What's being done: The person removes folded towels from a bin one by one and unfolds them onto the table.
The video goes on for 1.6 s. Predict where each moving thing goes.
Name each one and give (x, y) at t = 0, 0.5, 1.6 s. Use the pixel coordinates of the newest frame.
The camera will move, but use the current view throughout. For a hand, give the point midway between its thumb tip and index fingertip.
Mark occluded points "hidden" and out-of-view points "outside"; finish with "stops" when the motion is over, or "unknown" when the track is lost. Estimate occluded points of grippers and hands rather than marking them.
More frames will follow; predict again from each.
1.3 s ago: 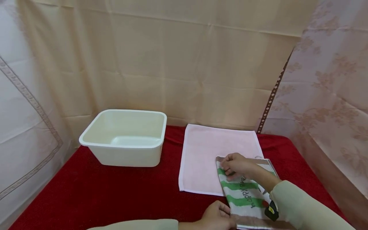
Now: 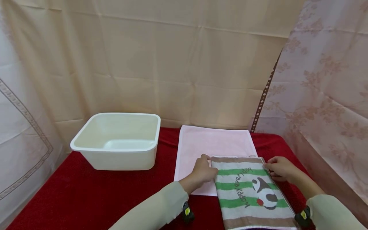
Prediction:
left hand: (213, 166) (219, 174) (228, 180)
right hand: (266, 164) (265, 171) (272, 177)

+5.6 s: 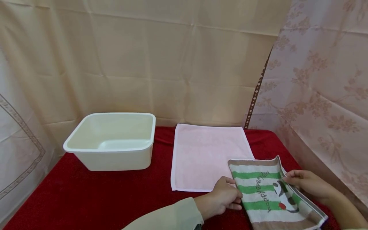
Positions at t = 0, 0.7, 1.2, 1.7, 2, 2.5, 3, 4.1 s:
green-striped panda towel with brown back: (271, 193) (269, 195) (272, 195) (272, 195) (273, 196) (273, 195) (270, 192) (245, 193)
left hand: (240, 189) (248, 182) (257, 182) (263, 183) (262, 183) (253, 174) (238, 171) (195, 170)

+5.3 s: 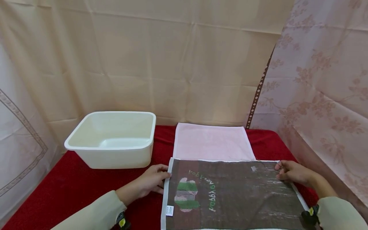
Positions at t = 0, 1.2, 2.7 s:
left hand: (172, 172) (175, 157) (173, 154)
right hand: (277, 174) (272, 164) (275, 159)

